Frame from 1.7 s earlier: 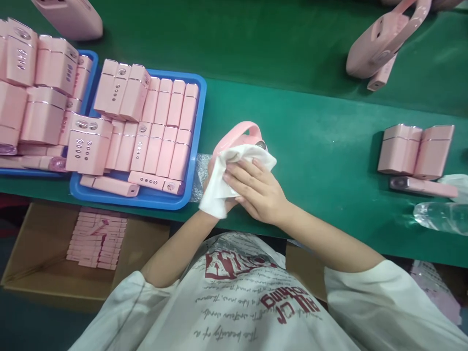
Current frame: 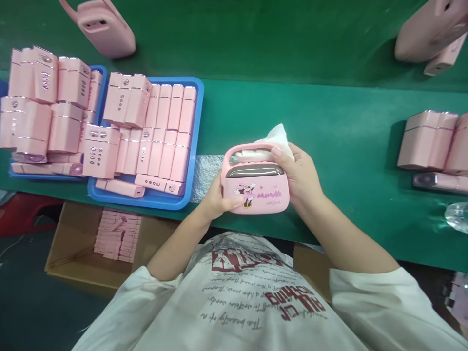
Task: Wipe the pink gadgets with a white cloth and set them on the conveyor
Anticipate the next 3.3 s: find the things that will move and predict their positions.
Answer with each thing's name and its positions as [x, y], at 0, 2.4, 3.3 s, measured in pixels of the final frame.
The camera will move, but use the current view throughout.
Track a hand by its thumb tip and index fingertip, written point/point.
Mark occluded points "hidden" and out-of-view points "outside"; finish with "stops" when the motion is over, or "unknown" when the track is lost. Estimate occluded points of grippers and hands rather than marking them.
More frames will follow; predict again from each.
white cloth: [276, 142] [394, 162] [326, 91]
pink speaker with handle: [255, 180] [284, 40] [273, 10]
pink speaker with handle: [104, 27] [104, 27] outside
pink rectangular microphone: [413, 139] [441, 131] [309, 30]
left hand: [249, 199]/[253, 169] [286, 74]/[259, 48] [167, 3]/outside
right hand: [273, 148]/[264, 148] [401, 149]/[417, 143] [322, 56]/[322, 72]

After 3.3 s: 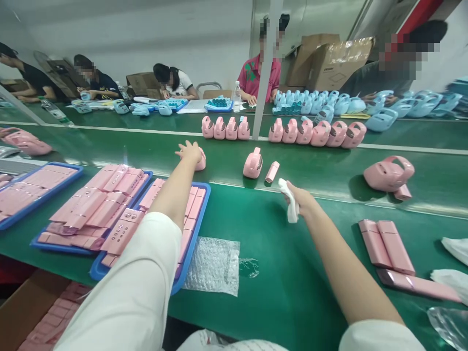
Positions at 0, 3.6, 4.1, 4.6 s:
white cloth: [290, 201] hidden hidden [266, 245]
pink speaker with handle: [197, 158] [231, 253] stops
left hand: [203, 155]/[200, 145] [242, 275]/[222, 242] stops

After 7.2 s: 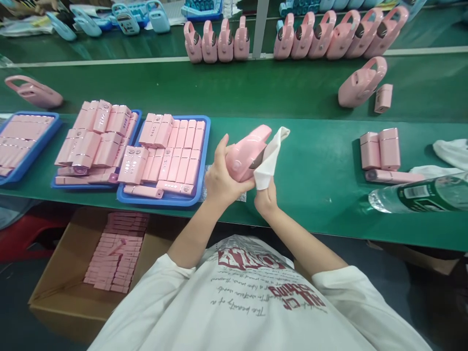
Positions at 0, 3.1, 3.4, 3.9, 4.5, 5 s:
white cloth: [270, 159] [269, 98] [290, 144] [302, 153] [308, 145] [298, 145]
pink speaker with handle: [246, 154] [247, 93] stops
pink rectangular microphone: hidden [257, 100] [280, 103] stops
pink rectangular microphone: hidden hidden [173, 128] [194, 138] [221, 151] [249, 175]
right hand: [260, 177]/[265, 150] [269, 92]/[269, 93] [290, 133]/[292, 134] [301, 144]/[302, 144] [305, 142]/[307, 138] [305, 136]/[299, 136]

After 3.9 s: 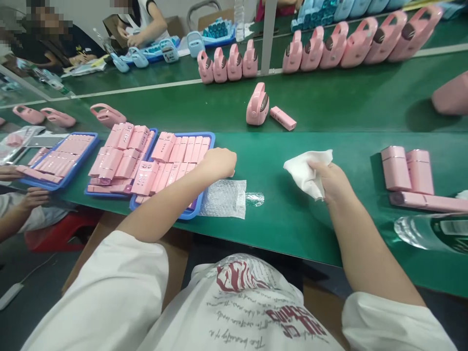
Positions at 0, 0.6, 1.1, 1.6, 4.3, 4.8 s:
white cloth: [307, 171] [314, 162] [297, 164] [247, 202] [301, 179] [278, 177]
pink rectangular microphone: [197, 156] [218, 168] [234, 195] [244, 183] [349, 178] [349, 178]
pink rectangular microphone: hidden hidden hidden hidden [181, 199] [232, 211]
left hand: [234, 174]/[228, 173] [223, 170]/[212, 171] [232, 204]/[241, 200] [213, 176]/[262, 198] [158, 217]/[193, 205] [220, 210]/[245, 215]
right hand: [305, 161]/[307, 161] [310, 159]/[312, 156] [303, 157]/[298, 155] [240, 224]/[222, 208] [299, 170]/[303, 165] [280, 176]/[271, 172]

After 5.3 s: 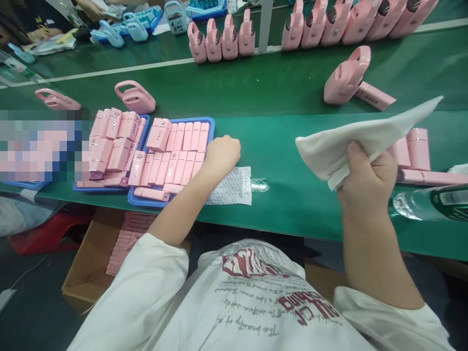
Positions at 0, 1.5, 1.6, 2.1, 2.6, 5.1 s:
white cloth: [351, 144] [263, 196] [287, 171] [311, 172] [330, 137] [260, 189]
pink rectangular microphone: hidden [278, 179] [270, 188] [275, 183] [321, 167] [362, 161]
left hand: [237, 155]/[234, 161] [235, 162]/[270, 189] [246, 162]/[273, 186] [264, 168]/[284, 185] [215, 154]/[211, 145] unknown
right hand: [345, 144]/[343, 145] [259, 209]/[248, 205] [286, 176]/[281, 164] [325, 163]/[297, 163] [310, 157]/[328, 150] [267, 191]/[255, 183]

